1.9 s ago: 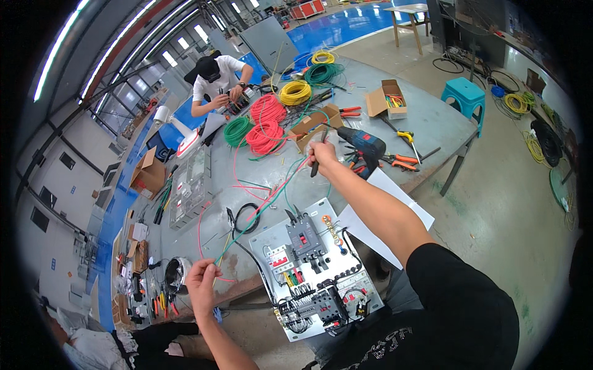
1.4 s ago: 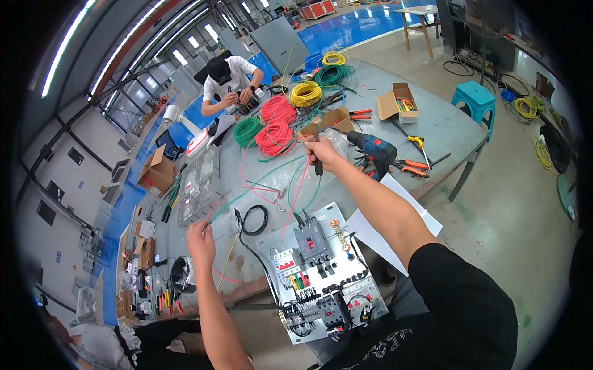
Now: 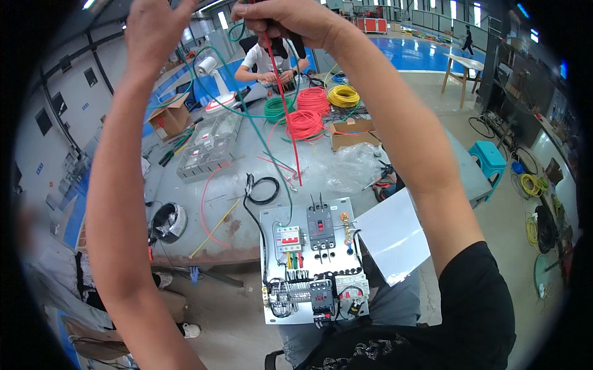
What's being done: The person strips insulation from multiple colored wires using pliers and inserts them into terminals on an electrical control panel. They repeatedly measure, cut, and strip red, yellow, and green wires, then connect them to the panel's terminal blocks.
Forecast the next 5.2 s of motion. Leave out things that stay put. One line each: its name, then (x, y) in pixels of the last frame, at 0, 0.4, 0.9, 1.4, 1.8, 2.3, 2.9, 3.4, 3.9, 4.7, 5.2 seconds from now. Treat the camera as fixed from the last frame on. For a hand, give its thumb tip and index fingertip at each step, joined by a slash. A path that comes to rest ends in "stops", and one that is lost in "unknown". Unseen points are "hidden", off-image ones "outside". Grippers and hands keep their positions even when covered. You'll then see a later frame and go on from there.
dark-handled cutting pliers: (276, 28) (271, 18) (296, 2) (293, 50) (308, 44) (332, 50) (334, 68) (297, 87) (318, 93) (327, 113) (331, 107)
red wire piece: (284, 102) (244, 76) (263, 37) (290, 100) (292, 102) (308, 94) (316, 113) (328, 148) (347, 162) (334, 167) (333, 162)
long green wire: (232, 83) (147, 70) (252, 17) (252, 49) (287, 60) (304, 88) (295, 128) (288, 134) (289, 140) (312, 144) (323, 147)
left hand: outside outside (157, 44)/(162, 62) (235, 80)/(239, 91) (278, 83)/(281, 94) (305, 119)/(304, 133) (264, 194)/(263, 201) (268, 178)/(267, 180) (250, 183)/(250, 185) (292, 177)/(303, 182) (319, 195)/(322, 197)
right hand: (237, 9)/(251, 19) outside outside (277, 48)/(280, 54) (294, 43)/(295, 51) (324, 53)/(327, 56) (326, 57)/(328, 62) (285, 93)/(294, 100) (310, 101)/(316, 106) (309, 96)/(314, 108) (314, 92)/(318, 102)

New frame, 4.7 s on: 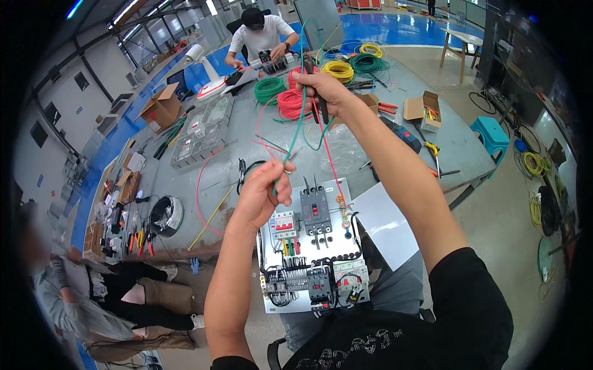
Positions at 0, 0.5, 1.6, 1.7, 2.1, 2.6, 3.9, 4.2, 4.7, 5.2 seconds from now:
dark-handled cutting pliers: (315, 91) (319, 84) (346, 66) (352, 71) (396, 34) (381, 46) (391, 95) (391, 101) (386, 101) (358, 111)
red wire piece: (326, 148) (325, 142) (338, 113) (337, 117) (350, 60) (344, 106) (348, 136) (354, 131) (354, 136) (310, 163)
long green wire: (299, 125) (311, 128) (301, 114) (297, 115) (285, 99) (316, 104) (344, 139) (349, 135) (346, 141) (360, 77)
left hand: (278, 162)/(291, 166) (309, 180)/(313, 181) (276, 159)/(280, 162) (267, 164)/(271, 167) (261, 161)/(266, 165) (278, 163)/(287, 166) (312, 183)/(326, 184) (314, 185)/(325, 188) (315, 202)/(322, 206) (337, 125)/(338, 139)
right hand: (293, 74)/(300, 86) (299, 70)/(304, 80) (326, 63)/(330, 66) (332, 68)/(335, 71) (391, 16)/(389, 21) (370, 19)/(362, 24) (383, 76)/(374, 83) (386, 79)/(375, 82) (374, 84)/(370, 89) (349, 95)/(343, 99)

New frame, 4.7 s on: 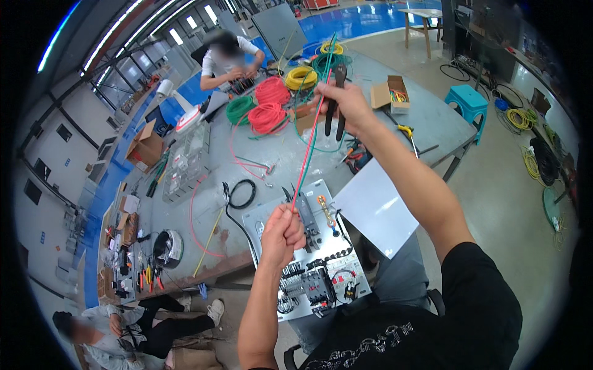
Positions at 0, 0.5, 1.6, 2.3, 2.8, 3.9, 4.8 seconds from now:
dark-handled cutting pliers: (337, 97) (312, 114) (296, 107) (260, 86) (257, 93) (217, 119) (249, 119)
red wire piece: (311, 139) (278, 174) (237, 170) (239, 159) (239, 164) (200, 163) (191, 161)
long green wire: (314, 143) (314, 79) (270, 80) (264, 69) (265, 71) (291, 157) (291, 157)
left hand: (288, 209)/(297, 211) (294, 132)/(299, 145) (245, 129)/(245, 155) (236, 138)/(239, 165) (235, 141)/(239, 169) (197, 144)/(202, 157) (266, 156)/(269, 163)
right hand: (321, 84)/(319, 90) (299, 101)/(295, 106) (282, 111)/(283, 108) (268, 99)/(241, 75) (267, 104)/(232, 77) (210, 126)/(218, 120) (249, 130)/(260, 128)

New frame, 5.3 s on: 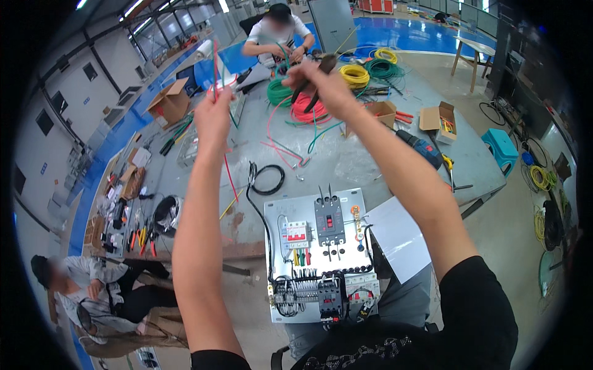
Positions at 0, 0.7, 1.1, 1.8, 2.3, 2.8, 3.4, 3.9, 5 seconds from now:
dark-handled cutting pliers: (316, 80) (371, 50) (364, 64) (373, 80) (379, 114) (369, 65) (347, 89) (344, 77) (320, 112)
red wire piece: (221, 129) (197, 168) (181, 158) (168, 190) (261, 303) (258, 310) (260, 304) hidden (259, 289)
long green wire: (313, 125) (266, 119) (270, 138) (300, 176) stops
green wire piece: (230, 111) (197, 180) (184, 163) (219, 268) (260, 341) (259, 307) (266, 313) hidden (264, 289)
yellow wire: (343, 44) (343, 44) (343, 44) (343, 44) (343, 44) (343, 44) (343, 44) (343, 44) (286, 118)
left hand: (228, 88)/(231, 99) (196, 139)/(199, 144) (192, 160)/(188, 164) (177, 193)/(174, 202) (262, 297)/(267, 310) (261, 304)/(268, 315) (264, 313)/(267, 330) (264, 301)/(265, 317) (267, 294)/(274, 306)
right hand: (304, 62)/(292, 74) (352, 42)/(353, 49) (350, 67)/(358, 71) (360, 86)/(363, 84) (367, 128)/(365, 121) (360, 78)/(366, 77) (349, 88)/(353, 89) (344, 80)/(344, 79) (335, 116)/(324, 114)

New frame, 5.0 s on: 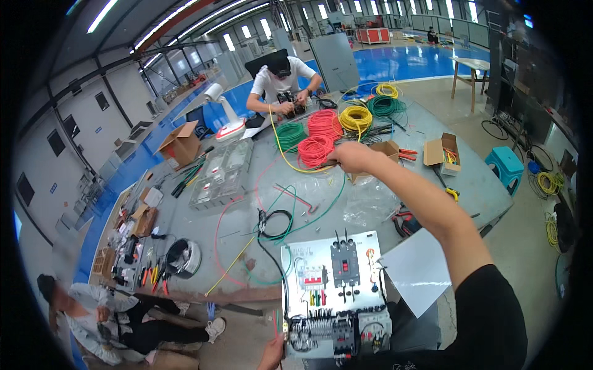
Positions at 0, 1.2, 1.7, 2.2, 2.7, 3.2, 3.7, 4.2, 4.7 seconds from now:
dark-handled cutting pliers: (334, 161) (362, 175) (361, 177) (374, 149) (368, 159) (377, 152) (376, 226) (379, 245) (383, 236)
red wire piece: (275, 328) (244, 229) (222, 223) (314, 195) (314, 203) (319, 269) (313, 260) (361, 230) (372, 230)
green wire piece: (280, 328) hidden hidden (231, 251) stops
yellow wire: (301, 170) (321, 194) (312, 198) (289, 186) (342, 176) (350, 212) (369, 223) (376, 251) (376, 247)
left hand: (283, 333)/(289, 344) (243, 235)/(240, 237) (249, 190)/(249, 182) (331, 187)/(328, 186) (329, 193)/(324, 194) (327, 264)/(320, 269) (313, 209)/(328, 216) (373, 177)/(383, 192) (365, 217)/(364, 228)
right hand: (348, 164)/(337, 162) (363, 184)/(362, 176) (366, 183)/(367, 176) (364, 157)/(362, 153) (355, 141)/(352, 150) (362, 134)/(360, 144) (363, 214)/(358, 223) (365, 237)/(363, 249) (371, 228)/(365, 235)

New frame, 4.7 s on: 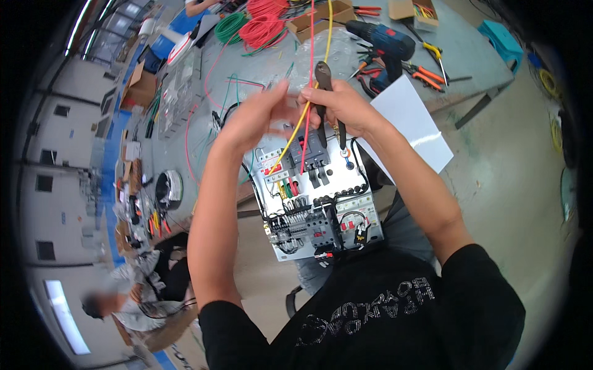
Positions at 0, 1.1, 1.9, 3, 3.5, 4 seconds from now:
dark-handled cutting pliers: (327, 97) (327, 102) (319, 107) (311, 91) (326, 49) (301, 49)
red wire piece: (309, 92) (308, 110) (303, 118) (262, 100) (259, 117) (266, 111)
yellow wire: (306, 111) (306, 121) (304, 123) (273, 37) (268, 39) (263, 40)
left hand: (292, 78)/(303, 92) (298, 155)/(302, 167) (298, 169)/(296, 181) (274, 48)/(283, 51) (266, 51)/(274, 50) (266, 60)/(271, 54)
right hand: (305, 89)/(304, 100) (301, 99)/(306, 110) (299, 102)/(304, 114) (291, 93)/(297, 99) (313, 57)/(324, 56) (305, 63)/(310, 59)

